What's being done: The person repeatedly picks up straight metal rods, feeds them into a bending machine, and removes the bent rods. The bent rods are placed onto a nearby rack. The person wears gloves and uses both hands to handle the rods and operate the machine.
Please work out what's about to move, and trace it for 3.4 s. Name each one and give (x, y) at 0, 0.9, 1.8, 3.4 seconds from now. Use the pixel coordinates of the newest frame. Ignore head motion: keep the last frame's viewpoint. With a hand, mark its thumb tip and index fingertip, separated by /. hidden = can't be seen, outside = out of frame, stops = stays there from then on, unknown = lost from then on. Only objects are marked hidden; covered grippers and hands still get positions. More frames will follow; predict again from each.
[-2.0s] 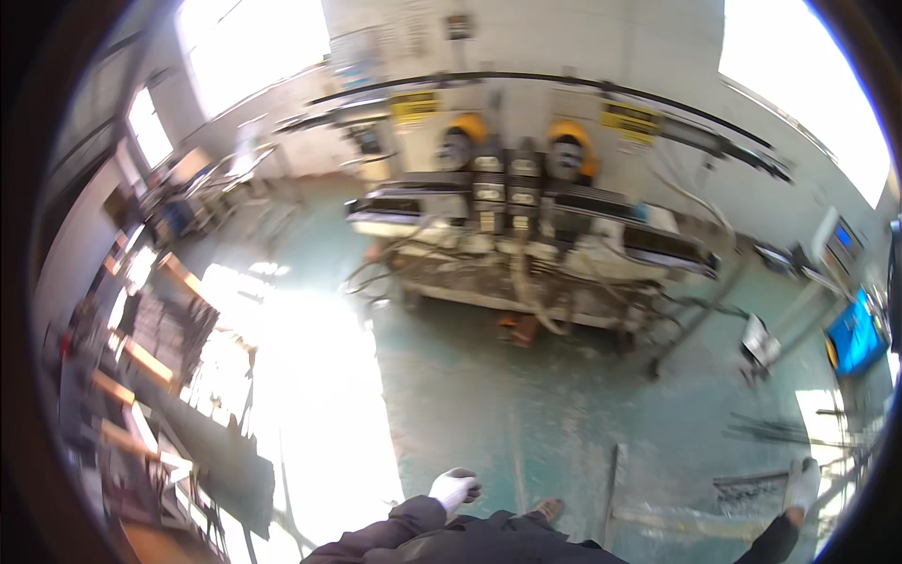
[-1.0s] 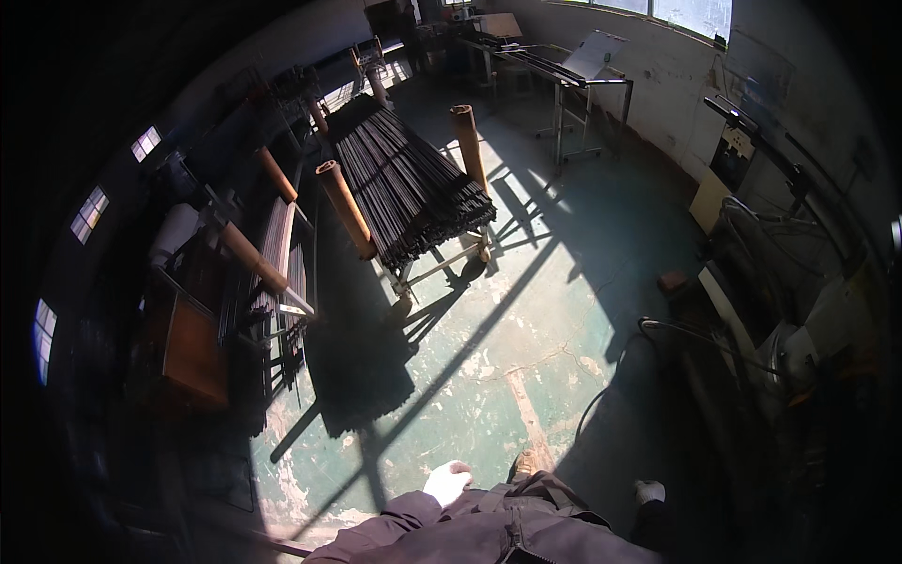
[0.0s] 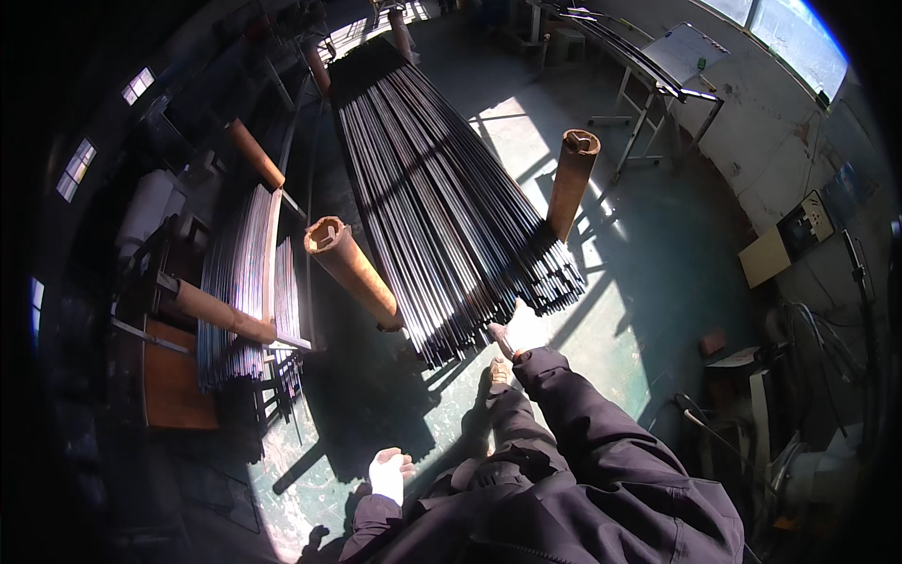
bundle of black metal rods: hidden (447, 204) (463, 247) (798, 545)
left hand: (398, 459)/(396, 452) (405, 373)/(406, 369) (469, 263)/(478, 267) (835, 390)/(835, 397)
right hand: (495, 326)/(523, 303) (479, 290)/(495, 292) (593, 481)/(605, 491) unknown

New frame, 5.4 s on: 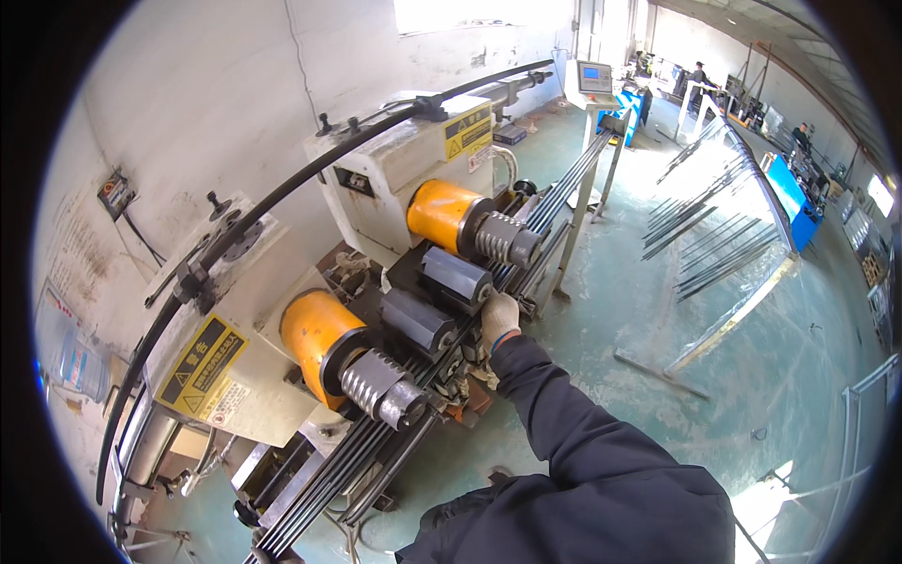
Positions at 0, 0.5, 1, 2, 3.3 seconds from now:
bundle of black metal rods: (448, 352) (456, 342) (460, 369) (401, 452) (421, 419)
left hand: (265, 538)/(260, 529) (280, 509)/(290, 496) (311, 538)/(294, 527) unknown
right hand: (481, 301)/(479, 297) (476, 315)/(479, 310) (519, 321)/(510, 309) (516, 487)/(521, 483) (548, 485)/(546, 489)

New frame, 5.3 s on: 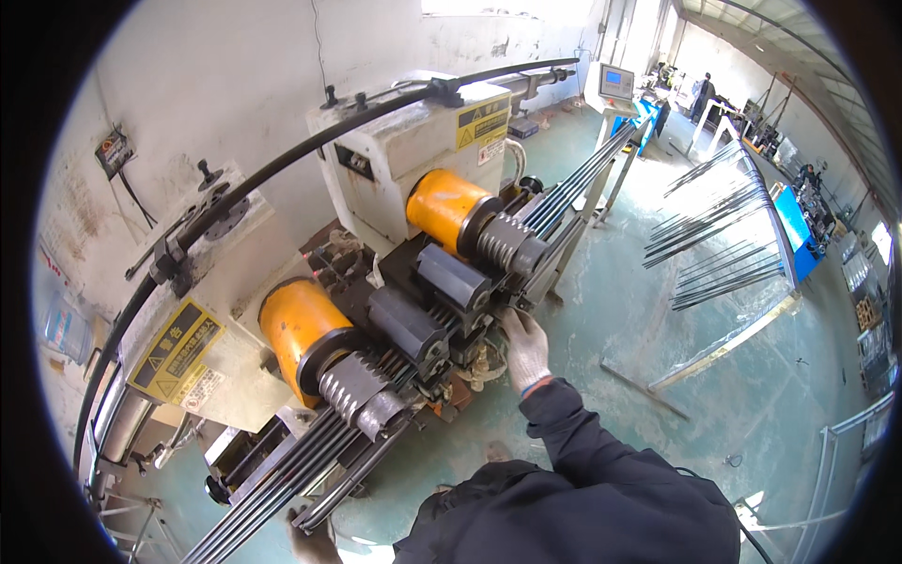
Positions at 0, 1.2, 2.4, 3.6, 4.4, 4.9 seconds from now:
bundle of black metal rods: (440, 338) (458, 319) (452, 343) (447, 338) (450, 354) (451, 353)
left hand: (317, 516)/(301, 507) (97, 411)/(96, 389) (181, 239)/(167, 225) (100, 216)/(105, 212) (105, 322)/(100, 290) (106, 314)/(108, 292)
right hand: (510, 313)/(501, 312) (469, 269)/(464, 268) (473, 274)/(464, 270) (466, 285)/(463, 279) (466, 304)/(460, 298) (466, 304)/(458, 298)

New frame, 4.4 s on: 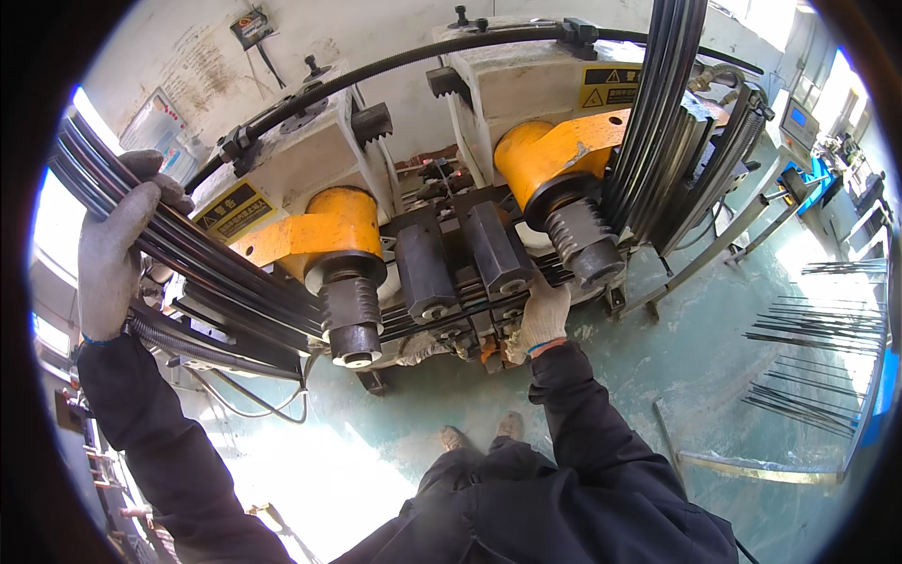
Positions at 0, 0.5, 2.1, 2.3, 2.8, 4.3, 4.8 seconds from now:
bundle of black metal rods: (468, 306) (470, 306) (849, 455) (864, 429) (816, 428) hidden hidden
left hand: (144, 188)/(156, 162) (146, 183)/(161, 164) (672, 518)/(668, 505) (647, 532)/(645, 518) outside outside outside
right hand: (525, 267)/(525, 257) (523, 267)/(520, 256) (857, 441)/(855, 440) (867, 415)/(872, 419) (693, 512)/(694, 510) outside outside

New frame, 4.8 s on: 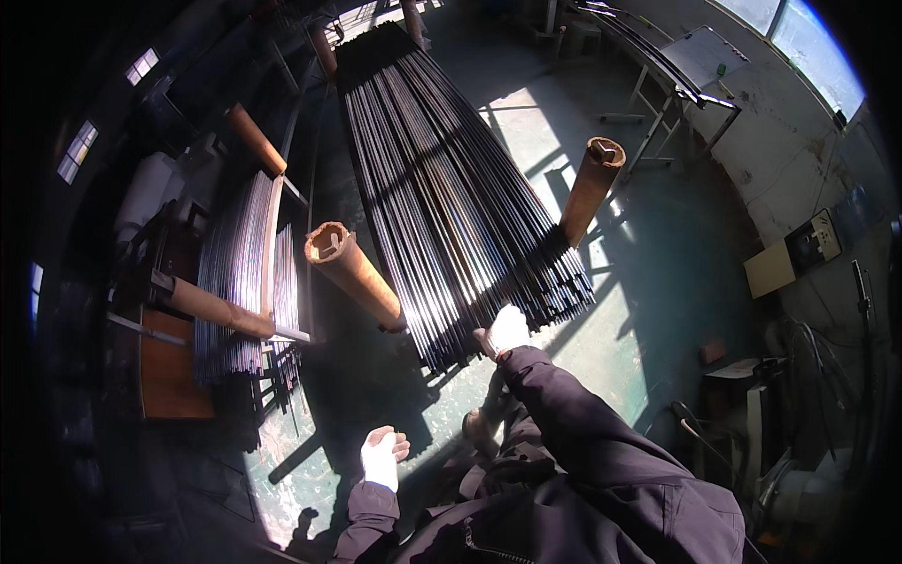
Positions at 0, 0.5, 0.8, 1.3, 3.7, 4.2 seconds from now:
bundle of black metal rods: hidden (449, 219) (450, 212) (464, 201) outside hidden
left hand: (392, 438)/(391, 432) (416, 445)/(414, 440) (412, 409)/(409, 402) (423, 371)/(424, 368) (831, 444)/(828, 449) (818, 487)/(815, 491)
right hand: (479, 331)/(509, 306) (474, 315)/(488, 301) (484, 305)/(490, 299) (484, 287)/(484, 292) outside unknown

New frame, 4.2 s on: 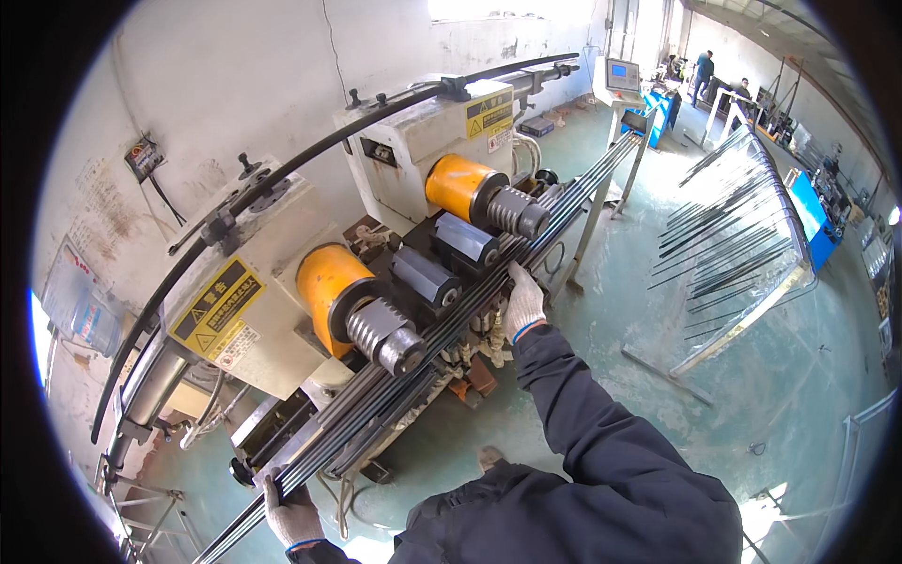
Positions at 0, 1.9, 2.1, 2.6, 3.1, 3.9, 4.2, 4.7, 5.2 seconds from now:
bundle of black metal rods: (458, 317) (460, 310) (471, 329) (402, 395) (400, 407) (483, 324) stops
left hand: (263, 480)/(272, 471) (265, 470)/(267, 455) (277, 485)/(281, 470) (221, 556)/(224, 547) outside outside (350, 522)/(355, 515) (367, 493)/(371, 490) (330, 463)/(327, 452)
right hand: (515, 263)/(504, 259) (491, 287)/(496, 284) (510, 296)/(513, 285) (537, 433)/(539, 432) (535, 463)/(537, 461) (507, 463)/(508, 463) (511, 414)/(515, 413) (512, 401)/(522, 406) (522, 298)/(520, 298)

